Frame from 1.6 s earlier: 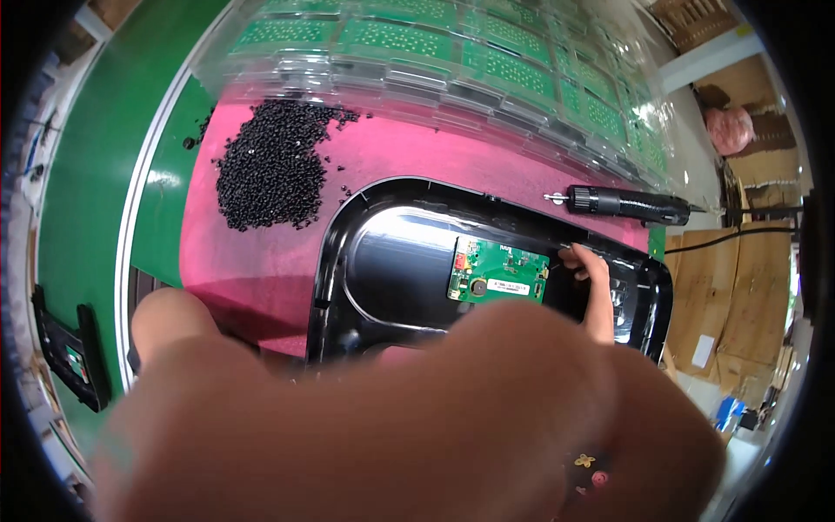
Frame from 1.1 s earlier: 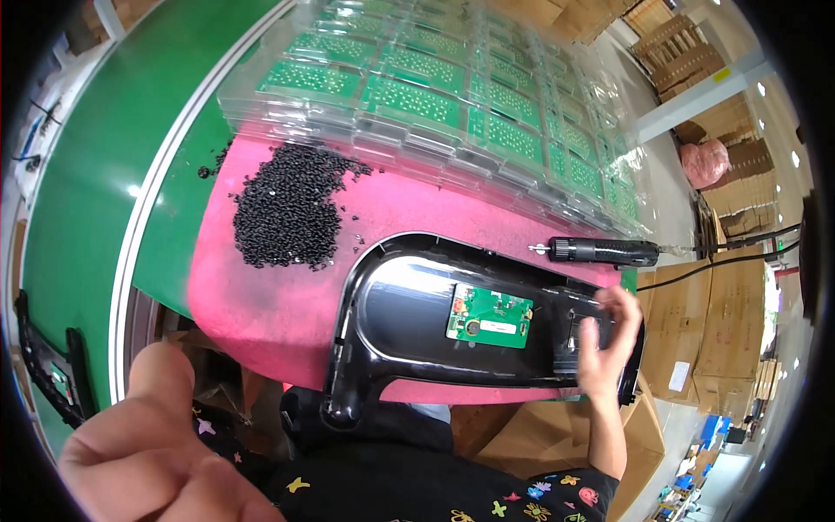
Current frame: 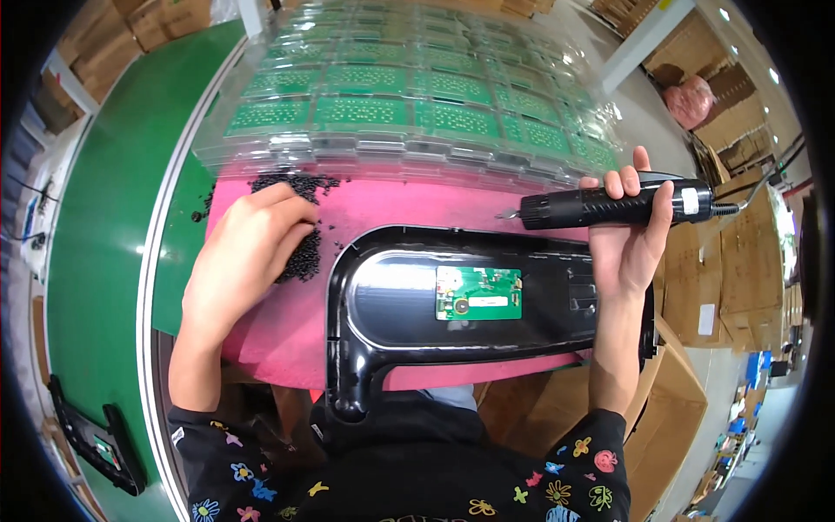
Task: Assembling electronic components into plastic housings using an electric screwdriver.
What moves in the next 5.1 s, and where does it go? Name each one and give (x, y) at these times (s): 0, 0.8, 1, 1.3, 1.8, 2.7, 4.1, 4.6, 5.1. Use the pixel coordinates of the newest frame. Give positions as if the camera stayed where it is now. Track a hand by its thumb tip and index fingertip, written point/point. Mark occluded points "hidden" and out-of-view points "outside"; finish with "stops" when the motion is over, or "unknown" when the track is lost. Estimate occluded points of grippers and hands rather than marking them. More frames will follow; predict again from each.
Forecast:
black electric screwdriver: (613, 206) (590, 281) (592, 287) (578, 291) (595, 302) (616, 264) (570, 303) (559, 282) (553, 259)
left hand: (305, 230)/(308, 217) (438, 264)/(444, 253) (441, 278)/(443, 266) (439, 282)/(442, 268) (439, 293)/(441, 281) (420, 301)/(441, 287) (438, 292)/(458, 268) (439, 291)/(452, 270) (417, 287)/(442, 267)
right hand: (672, 188)/(636, 149) (688, 325)/(682, 268) (689, 349)/(690, 284) (666, 365)/(668, 289) (684, 362)/(685, 299) (626, 269)/(625, 226) (651, 381)/(664, 307) (597, 346)/(612, 267) (537, 282)/(550, 231)

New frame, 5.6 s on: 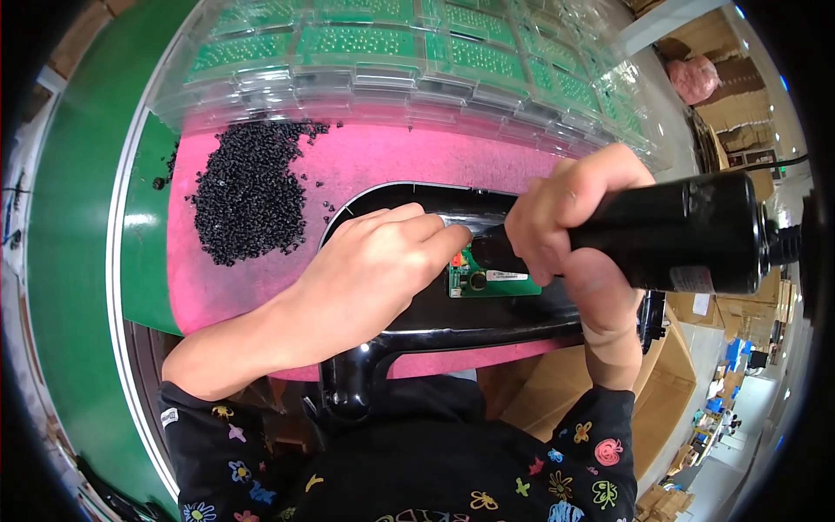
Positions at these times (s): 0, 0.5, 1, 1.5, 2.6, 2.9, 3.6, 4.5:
black electric screwdriver: (633, 239) (638, 286) (633, 307) (633, 327) (607, 306) (617, 328) (632, 328) (674, 319)
left hand: (429, 269)/(452, 235) (457, 276)/(477, 246) (452, 281)/(467, 264) (465, 256)/(433, 263) (462, 280)/(453, 269) (455, 287)/(445, 278) (463, 299)/(471, 281) (443, 298)/(465, 261)
right hand: (562, 268)/(576, 196) (735, 341)/(730, 274) (714, 374)/(713, 292) (605, 406)/(616, 325) (571, 402)/(579, 324) (578, 413)/(592, 331) (717, 405)/(719, 342) (702, 351)/(697, 299)

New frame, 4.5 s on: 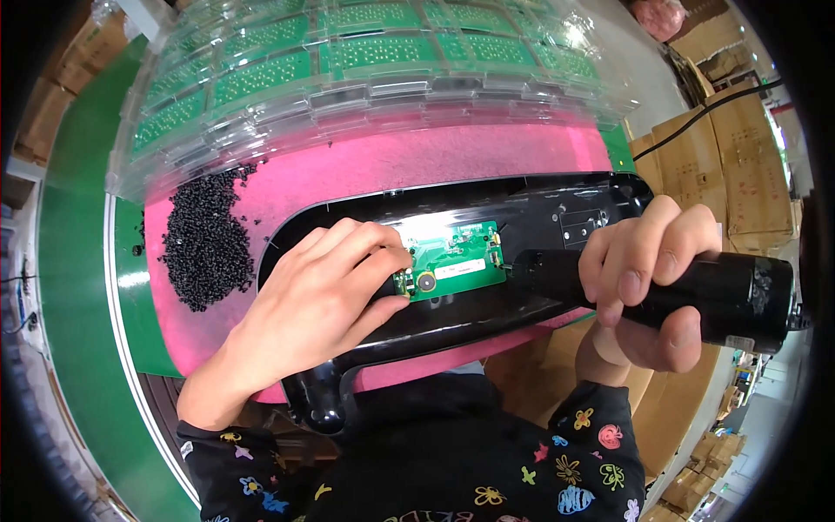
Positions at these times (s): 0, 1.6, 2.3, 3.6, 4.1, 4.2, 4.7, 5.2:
black electric screwdriver: (652, 290) (557, 138) stops
black plastic housing with circuit board: (446, 268) (49, 279) (80, 432) hidden hidden hidden hidden hidden
clear plastic tray: (372, 46) (372, 46) (334, 19) (739, 460) (621, 514) outside outside hidden
black plastic housing: hidden hidden hidden (622, 398) (622, 398) (622, 398) (622, 398) (624, 375)
left hand: (392, 307)/(401, 266) (114, 428)/(90, 403) (104, 434)/(102, 419) (496, 400)/(499, 396) (554, 439)/(546, 433) (555, 434)/(549, 433) (537, 416)/(535, 423) (473, 395)/(485, 406)
right hand: (683, 340)/(673, 264) (638, 219)/(711, 154) (534, 96)/(536, 61) (689, 516)/(692, 505) outside outside (645, 479)/(648, 477) (598, 368)/(612, 369)

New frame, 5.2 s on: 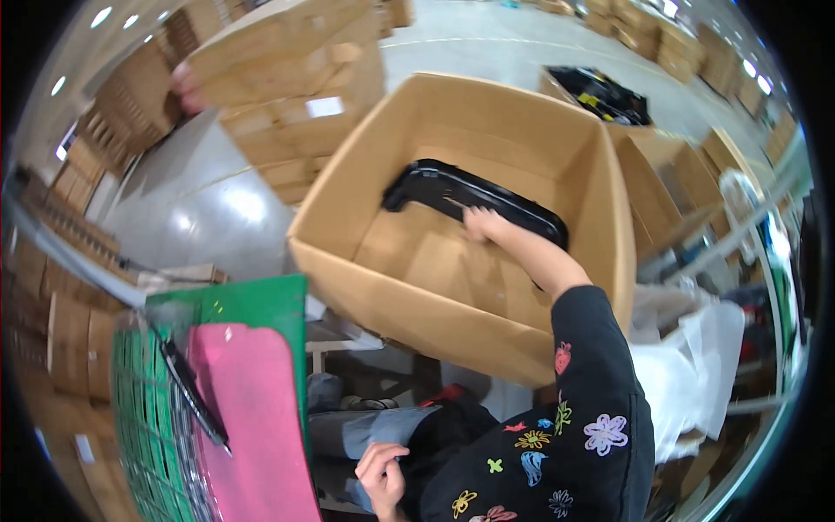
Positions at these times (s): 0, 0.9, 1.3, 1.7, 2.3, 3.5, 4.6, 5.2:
black plastic housing: (472, 198) (312, 335) (276, 477) (277, 484) (289, 481) stops
green circuit board: (178, 476) (178, 476) (178, 476) (178, 476) (175, 487) (275, 510) (260, 499) (257, 503)
left hand: (390, 458)/(401, 451) outside (253, 507)/(243, 508) (247, 511)/(245, 515) outside outside/(258, 514) outside/(257, 509) outside/(255, 508)
right hand: (461, 238)/(465, 215) (361, 340)/(354, 337) (241, 491)/(229, 485) (169, 467)/(161, 467) (166, 468)/(162, 475) (277, 477)/(258, 470) (285, 464)/(242, 462) (287, 460)/(244, 458)

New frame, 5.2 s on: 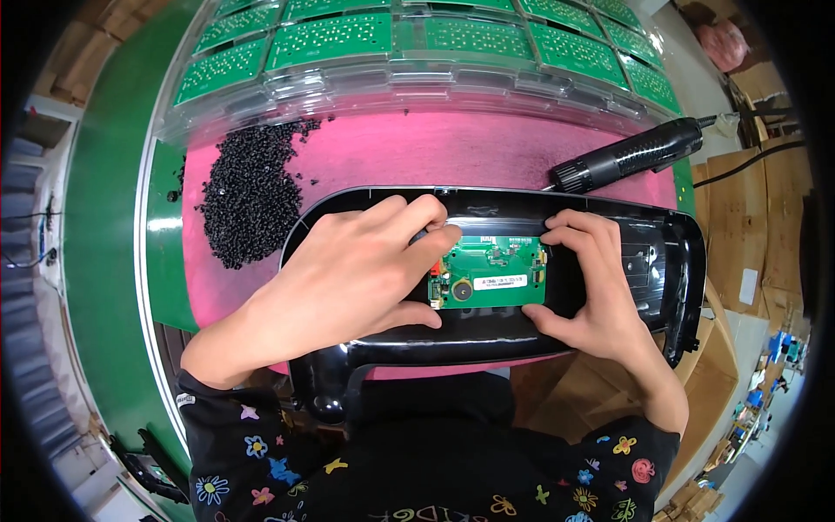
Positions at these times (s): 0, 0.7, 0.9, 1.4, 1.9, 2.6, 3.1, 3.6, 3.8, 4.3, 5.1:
black electric screwdriver: (626, 155) (626, 155) (626, 155) (651, 106) (652, 208) (683, 300) (681, 309) (671, 320) (672, 329) (693, 287) (682, 280)
small bunch of black screws: hidden hidden hidden hidden (456, 235) (478, 252) (475, 249) (464, 261) (476, 263) (532, 260) (515, 256)
left hand: (419, 312)/(450, 236) (425, 296)/(443, 213) (312, 159)/(300, 112) (278, 162)/(279, 142) (426, 237)/(439, 216) (445, 260)/(461, 213) (447, 248)/(479, 201) (447, 266)/(481, 221) (448, 270)/(482, 216) (434, 276)/(463, 226) (400, 282)/(448, 258)
right hand: (538, 305)/(552, 237) (647, 220)/(661, 158) (685, 148)/(686, 117) (659, 73)/(652, 51) (779, 205)/(759, 133) unknown

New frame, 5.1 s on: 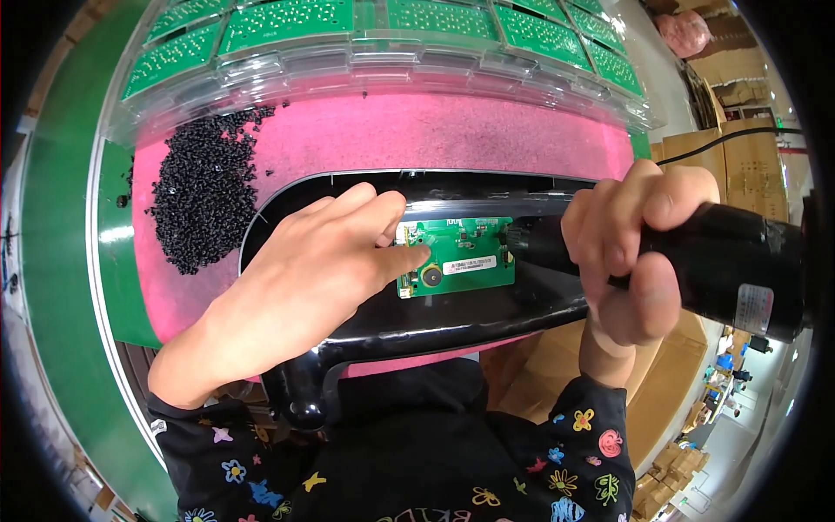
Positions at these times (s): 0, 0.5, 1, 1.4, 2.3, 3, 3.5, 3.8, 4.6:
black electric screwdriver: (659, 254) (622, 352) (626, 310) (599, 288) (597, 312) (600, 366) (563, 415) (562, 421) (641, 378)
small bunch of black screws: (504, 239) (442, 279) hidden hidden hidden hidden hidden hidden hidden
left hand: (369, 275)/(417, 246) (416, 278)/(455, 248) (414, 264)/(436, 228) (372, 213)/(380, 196) (398, 255)/(391, 234) (418, 245)/(400, 228) (420, 224)/(393, 211) (413, 240)/(398, 222) (426, 311)/(444, 259)
right hand: (647, 271)/(658, 204) (704, 491)/(766, 379) (736, 442)/(783, 315) (661, 375)/(680, 212) (599, 351)/(635, 228) (589, 437)/(646, 313) (472, 450)/(517, 383) (454, 451)/(489, 385) (682, 486)/(732, 393)

